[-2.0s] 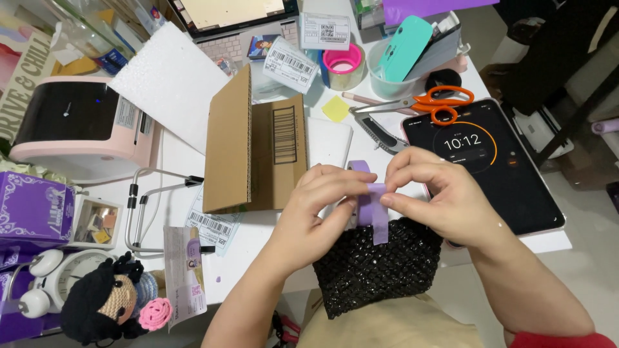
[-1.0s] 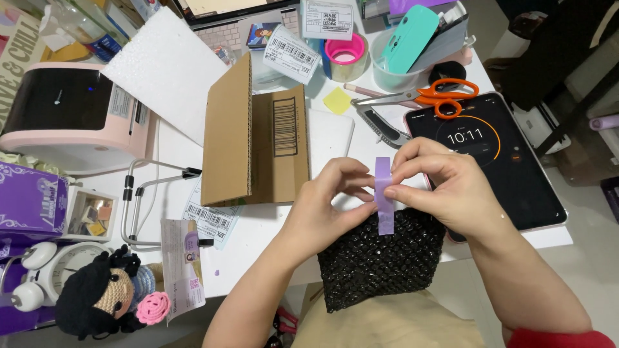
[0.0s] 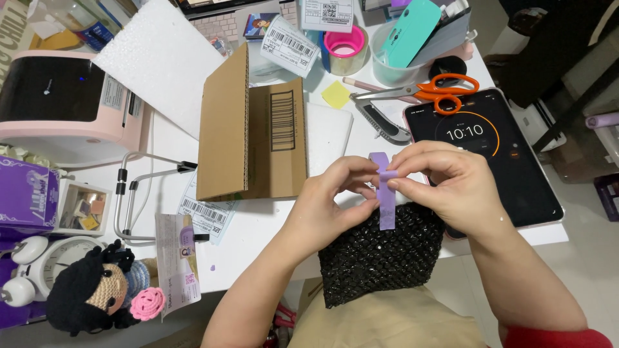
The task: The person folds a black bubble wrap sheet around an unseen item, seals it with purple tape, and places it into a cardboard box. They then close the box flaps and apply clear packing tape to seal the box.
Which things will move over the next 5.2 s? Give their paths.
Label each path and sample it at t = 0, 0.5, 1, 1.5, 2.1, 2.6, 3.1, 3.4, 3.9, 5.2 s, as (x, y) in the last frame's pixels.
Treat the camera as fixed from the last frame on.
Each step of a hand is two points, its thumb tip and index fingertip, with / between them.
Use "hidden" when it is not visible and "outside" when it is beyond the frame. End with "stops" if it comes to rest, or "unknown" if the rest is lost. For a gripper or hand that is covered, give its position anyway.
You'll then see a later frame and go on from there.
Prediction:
black bubble wrap sheet: (379, 253) (381, 254) (382, 256) (382, 256) (382, 257) (382, 255) (383, 254) (381, 255) (381, 253) (360, 167)
purple tape roll: (379, 164) (381, 164) (385, 167) (384, 165) (379, 166) (380, 167) (381, 173) hidden hidden (413, 147)
left hand: (377, 203)/(375, 173) (377, 199)/(377, 173) (388, 195)/(379, 174) (387, 190)/(369, 174) (387, 193)/(366, 174) (388, 190)/(372, 162) (390, 192)/(371, 165) (387, 197)/(370, 163) (387, 200)/(377, 171) (363, 88)/(388, 89)
right hand: (388, 183)/(393, 179) (386, 183)/(392, 183) (396, 184)/(397, 187) (398, 190)/(402, 156) (387, 179)/(392, 185) (394, 172)/(385, 176) (384, 170)/(389, 175) (382, 168)/(388, 175) (387, 174)/(387, 183) (460, 198)/(430, 181)

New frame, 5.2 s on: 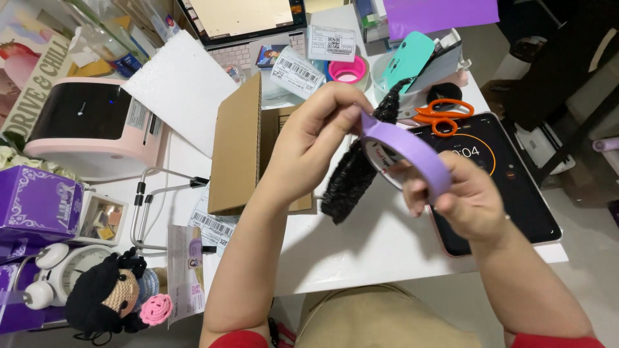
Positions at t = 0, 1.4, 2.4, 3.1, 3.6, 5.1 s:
black bubble wrap sheet: (354, 174) (339, 161) (345, 166) (345, 161) (351, 168) (371, 161)
purple tape roll: (404, 159) (379, 175) (368, 177) (376, 174) (381, 153) (328, 136)
left hand: (356, 106)/(377, 107) (332, 92)/(314, 114) (364, 140)/(339, 116) (344, 127)/(325, 100) (348, 127)/(329, 60) (342, 105)/(341, 125)
right hand: (446, 204)/(421, 190) (380, 187)/(356, 132) (369, 183)/(352, 126) (367, 203)/(371, 156) (394, 190)/(405, 132) (454, 113)/(454, 97)

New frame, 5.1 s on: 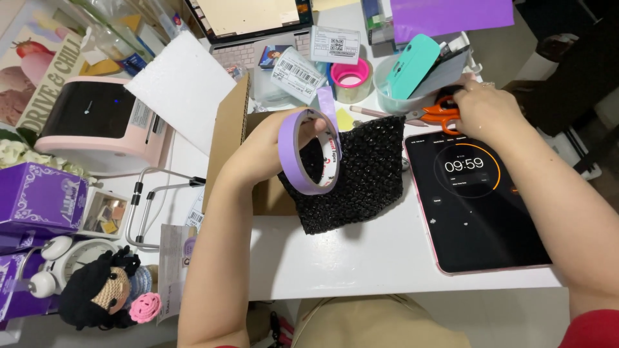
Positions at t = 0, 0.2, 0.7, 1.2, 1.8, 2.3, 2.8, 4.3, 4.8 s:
black bubble wrap sheet: (353, 179) (353, 180) (348, 178) (345, 184) (345, 183) (352, 183) (353, 183) (334, 204) (390, 208)
purple tape roll: (309, 152) (308, 154) (308, 138) (311, 135) (313, 137) (325, 133) (326, 132) (262, 280) (309, 306)
orange-handled scissors: (433, 114) (431, 115) (462, 99) (457, 148) (433, 134) (423, 128) (423, 127) (460, 121) (468, 119)
left hand: (324, 121)/(324, 140) (323, 122)/(326, 140) (317, 111)/(313, 129) (319, 116)/(328, 131) (312, 119)/(329, 126) (322, 119)/(333, 132) (321, 119)/(330, 134) (258, 238)/(297, 229) (314, 279)/(366, 292)
right hand: (458, 123)/(459, 106) (456, 121)/(457, 110) (490, 117)/(485, 98) (486, 172)/(498, 144) (467, 154)/(474, 126) (456, 130)/(463, 112) (450, 135)/(478, 121) (490, 123)/(469, 116) (371, 293)/(396, 205)

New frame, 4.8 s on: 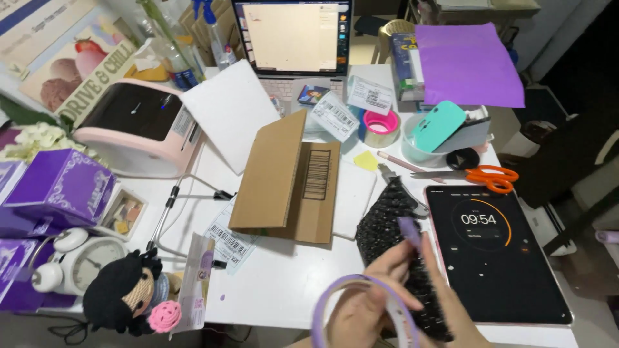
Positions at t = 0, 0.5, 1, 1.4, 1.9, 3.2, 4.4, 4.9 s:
black bubble wrap sheet: (399, 246) (426, 269) (386, 263) stops
purple tape roll: (364, 317) (340, 300) (362, 228) (387, 165) (369, 158) stops
folded brown cardboard: (288, 184) (288, 184) (288, 184) (288, 184) (280, 167) (247, 170) (239, 183) (239, 183)
large white foam sheet: (232, 111) (232, 111) (232, 111) (232, 111) (232, 111) hidden (429, 67) (429, 67)
clear packet of stickers: hidden hidden hidden hidden hidden (273, 117) (261, 115) (325, 184)
left hand: (375, 289)/(418, 310) (340, 271)/(349, 274) (341, 212)/(335, 228) (349, 192)/(342, 198) (299, 170)/(260, 146) (299, 171)/(291, 157) (259, 156)/(252, 151) (333, 188)/(332, 178)
right hand: (398, 321)/(427, 239) (447, 245)/(428, 247) (389, 273)/(390, 202) (401, 166)/(402, 138) (362, 121)/(354, 121) unknown

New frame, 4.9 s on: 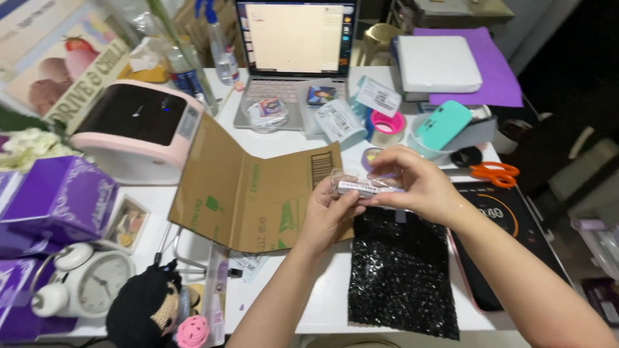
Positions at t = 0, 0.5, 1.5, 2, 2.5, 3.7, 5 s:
clear packet of stickers: (360, 187) (400, 220) (401, 225) (404, 229) (273, 126) (280, 142) (280, 142)
small PULL HERE sticker: hidden hidden hidden (456, 234) (433, 230) (401, 212) (412, 231)
left hand: (355, 190)/(351, 179) (395, 230)/(392, 209) (404, 235)/(401, 223) (396, 234)/(398, 227) (271, 131)/(263, 123) (397, 204)/(395, 198) (405, 222)/(409, 217)
right hand: (370, 196)/(372, 168) (422, 215)/(429, 221) (418, 229)/(414, 223) (470, 242)/(471, 240) (429, 243)/(432, 215) (403, 208)/(400, 196) (413, 224)/(411, 215)

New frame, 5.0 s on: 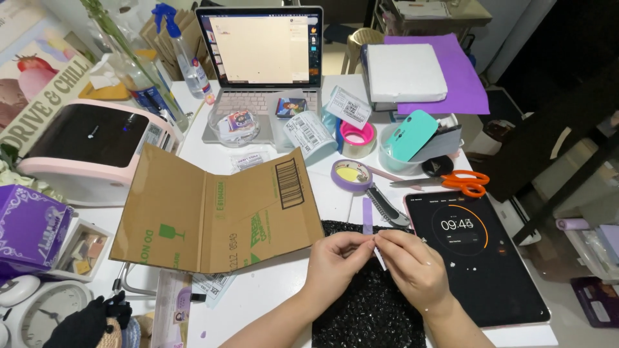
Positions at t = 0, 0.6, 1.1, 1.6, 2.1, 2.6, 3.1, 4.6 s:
left hand: (373, 245)/(377, 240) (371, 244)/(375, 240) (369, 241)/(374, 239) (368, 242)/(372, 239) (373, 247)/(375, 239) (376, 253)/(381, 244) (374, 247)/(379, 239) (317, 173)/(320, 167)
right hand: (380, 248)/(377, 238) (379, 247)/(378, 235) (377, 247)/(377, 236) (376, 249)/(376, 239) (382, 248)/(379, 243) (387, 251)/(386, 243) (379, 250)/(379, 250) (381, 255)/(385, 256)

